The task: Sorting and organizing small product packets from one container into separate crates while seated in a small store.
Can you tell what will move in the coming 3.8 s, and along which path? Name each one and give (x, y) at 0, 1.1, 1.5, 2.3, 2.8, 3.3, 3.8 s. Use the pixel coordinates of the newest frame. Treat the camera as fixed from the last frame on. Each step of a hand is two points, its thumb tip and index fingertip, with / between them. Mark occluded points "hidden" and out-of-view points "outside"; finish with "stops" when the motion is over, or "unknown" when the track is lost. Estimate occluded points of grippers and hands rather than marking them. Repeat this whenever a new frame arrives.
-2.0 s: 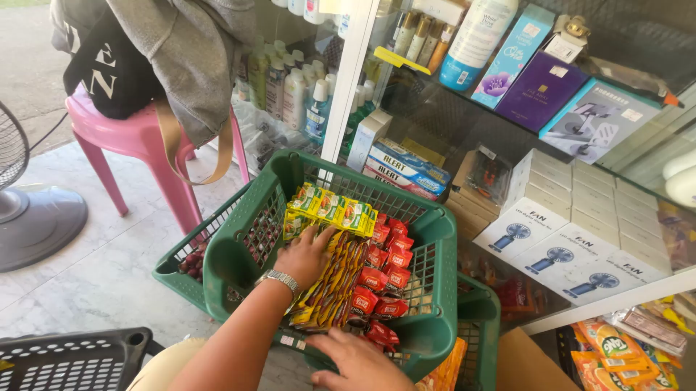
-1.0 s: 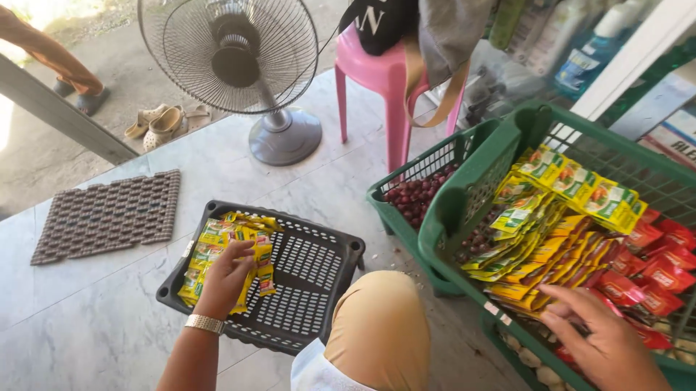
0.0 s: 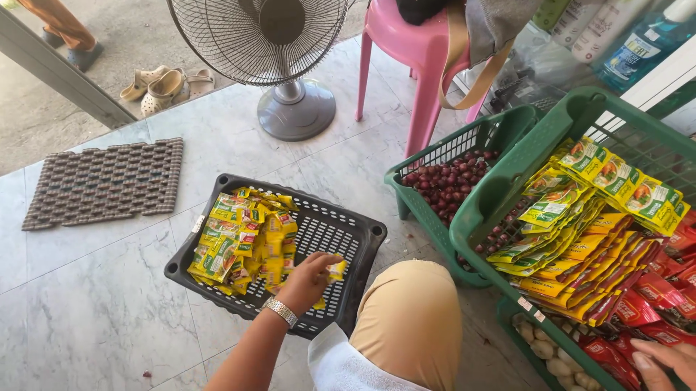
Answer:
yellow-green Knorr seasoning sachets: (221, 237) (221, 237) (220, 231) (254, 234) (321, 255) (326, 247) (463, 229)
strip of small yellow bouillon packets: (333, 272) (332, 294) stops
left hand: (324, 279)/(338, 259) (292, 253)/(303, 242) (263, 254)/(259, 227) (268, 276)/(275, 242) (304, 276)/(320, 255) (300, 262)/(298, 224) (384, 241)/(391, 217)
right hand: (637, 358)/(638, 341) (636, 370)/(636, 349) (633, 374)/(629, 348) (598, 363)/(594, 343) (471, 323)/(464, 310) (324, 255)/(317, 239) (436, 236)/(430, 210)

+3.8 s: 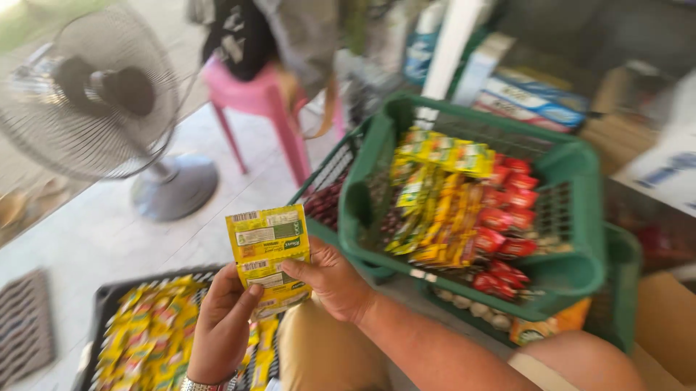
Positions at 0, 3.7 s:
right hand: (286, 266)/(275, 246) outside

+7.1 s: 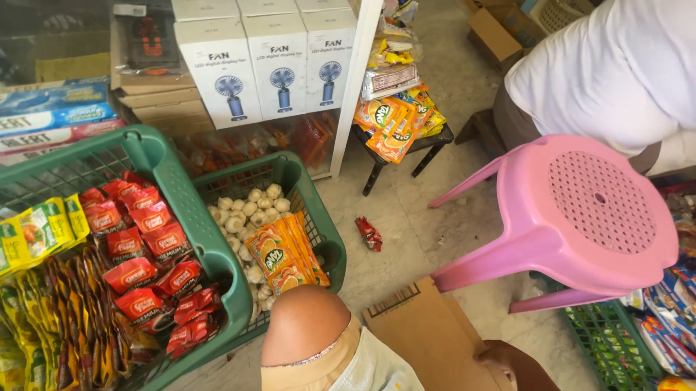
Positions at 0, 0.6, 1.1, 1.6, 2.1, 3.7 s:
brown cardboard box: (430, 339) (396, 313) stops
red Great Taste coffee sachets: (369, 234) (352, 213) (363, 232) (313, 163) outside outside
right hand: (475, 357)/(471, 345) (363, 247)/(366, 231) (370, 252)/(377, 246) (353, 193)/(356, 187) (65, 378)/(58, 368) (65, 388)/(74, 379)

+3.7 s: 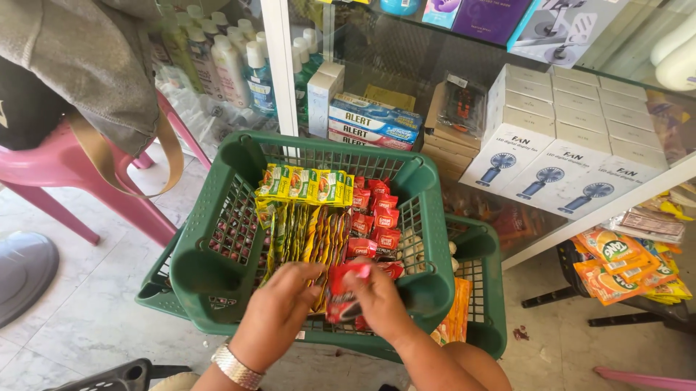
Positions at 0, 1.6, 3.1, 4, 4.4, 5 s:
red Great Taste coffee sachets: (348, 291) (365, 287) (365, 296) (351, 307) (345, 302) (350, 309)
right hand: (337, 285)/(333, 281) (371, 288)/(370, 277) (368, 291)/(365, 282) (354, 321)/(353, 289) (348, 316)/(354, 290) (532, 317)/(554, 306)

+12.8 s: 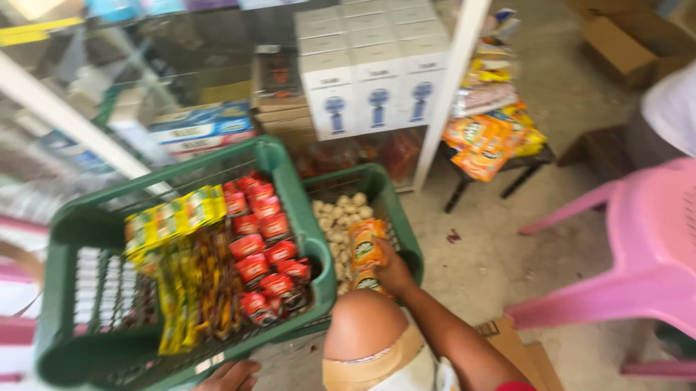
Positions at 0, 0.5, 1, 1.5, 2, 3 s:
bunch of orange Tang packets: (369, 256) (335, 229) (218, 369) (226, 365) (172, 360) (94, 316)
right hand: (375, 267)/(374, 238) (350, 240)/(341, 212) (245, 366)/(231, 318) (233, 363)/(221, 328) (205, 324)/(197, 309) (136, 335)/(113, 324)

